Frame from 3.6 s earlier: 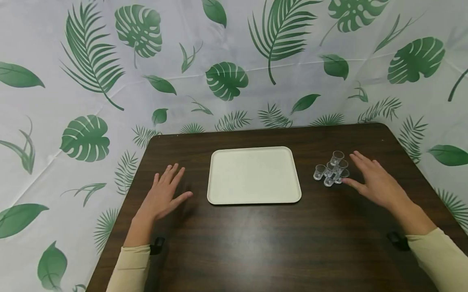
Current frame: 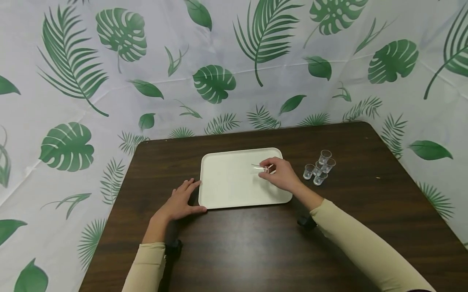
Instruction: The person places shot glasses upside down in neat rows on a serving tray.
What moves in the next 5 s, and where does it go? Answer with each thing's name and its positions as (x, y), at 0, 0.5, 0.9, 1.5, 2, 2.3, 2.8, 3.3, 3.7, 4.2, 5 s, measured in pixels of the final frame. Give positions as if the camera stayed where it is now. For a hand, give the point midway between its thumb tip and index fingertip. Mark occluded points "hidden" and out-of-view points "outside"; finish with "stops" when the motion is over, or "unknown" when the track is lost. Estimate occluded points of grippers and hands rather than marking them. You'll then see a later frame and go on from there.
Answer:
clear shot glass: (260, 169) (233, 168) (218, 168) (211, 171) stops
right hand: (262, 170) (233, 163) (218, 164) (210, 168) (210, 166) (212, 165) (218, 162) (238, 156) (277, 142) (331, 142) (332, 165)

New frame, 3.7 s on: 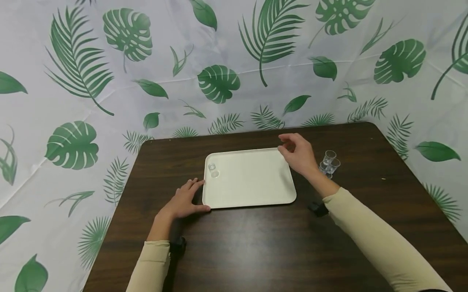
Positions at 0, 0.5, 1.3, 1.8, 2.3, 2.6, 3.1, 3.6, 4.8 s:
clear shot glass: (333, 166) (333, 166) (332, 167) (332, 167) (332, 167) (334, 168) (340, 166) (339, 152) (264, 164)
right hand: (282, 143) (336, 143) (337, 166) (333, 168) (333, 168) (333, 168) (339, 164) (340, 155) (266, 164)

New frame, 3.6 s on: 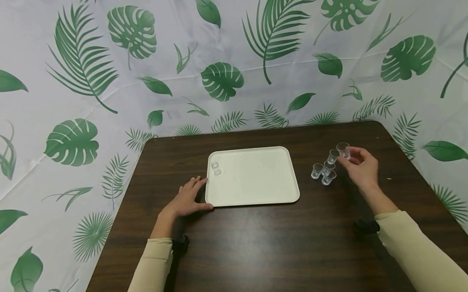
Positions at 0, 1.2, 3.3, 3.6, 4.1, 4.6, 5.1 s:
clear shot glass: (344, 151) (267, 163) (227, 169) stops
right hand: (345, 154) (269, 163) (227, 165) (227, 165) (236, 165) (257, 157) (316, 144)

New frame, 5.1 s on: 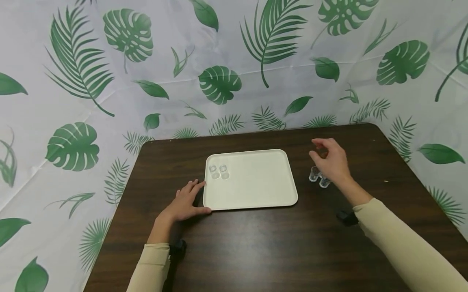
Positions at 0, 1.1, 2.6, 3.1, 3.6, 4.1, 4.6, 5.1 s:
clear shot glass: hidden (330, 159) (332, 159) (334, 157) (334, 152) (321, 142) (294, 145) (264, 157)
right hand: (314, 147) (336, 158) (334, 161) (336, 160) (337, 155) (325, 144) (299, 145) (266, 155)

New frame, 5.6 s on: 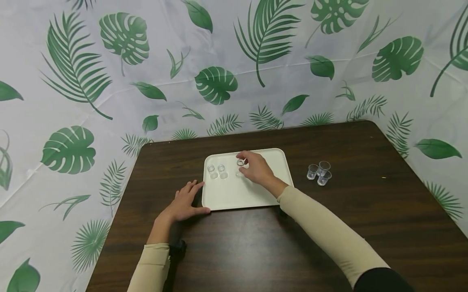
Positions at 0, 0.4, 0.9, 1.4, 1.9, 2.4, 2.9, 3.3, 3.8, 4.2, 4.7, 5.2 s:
clear shot glass: (322, 168) (322, 168) (322, 168) (322, 168) (322, 168) (322, 168) (322, 168) (322, 168) (322, 169) (323, 168) (325, 164) (330, 160)
right hand: (241, 162) (234, 167) (233, 167) (233, 167) (243, 166) (274, 157) (324, 150) (329, 163) (323, 168) (322, 169) (325, 167) (332, 162)

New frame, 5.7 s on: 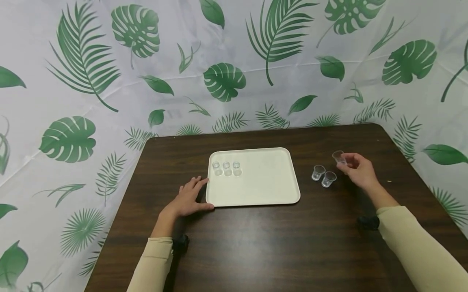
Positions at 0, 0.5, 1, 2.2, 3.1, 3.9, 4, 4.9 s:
clear shot glass: (340, 158) (339, 153) (314, 146) (253, 168) (247, 169) stops
right hand: (341, 160) (341, 154) (318, 145) (253, 164) (247, 165) (249, 164) (249, 164) (285, 163)

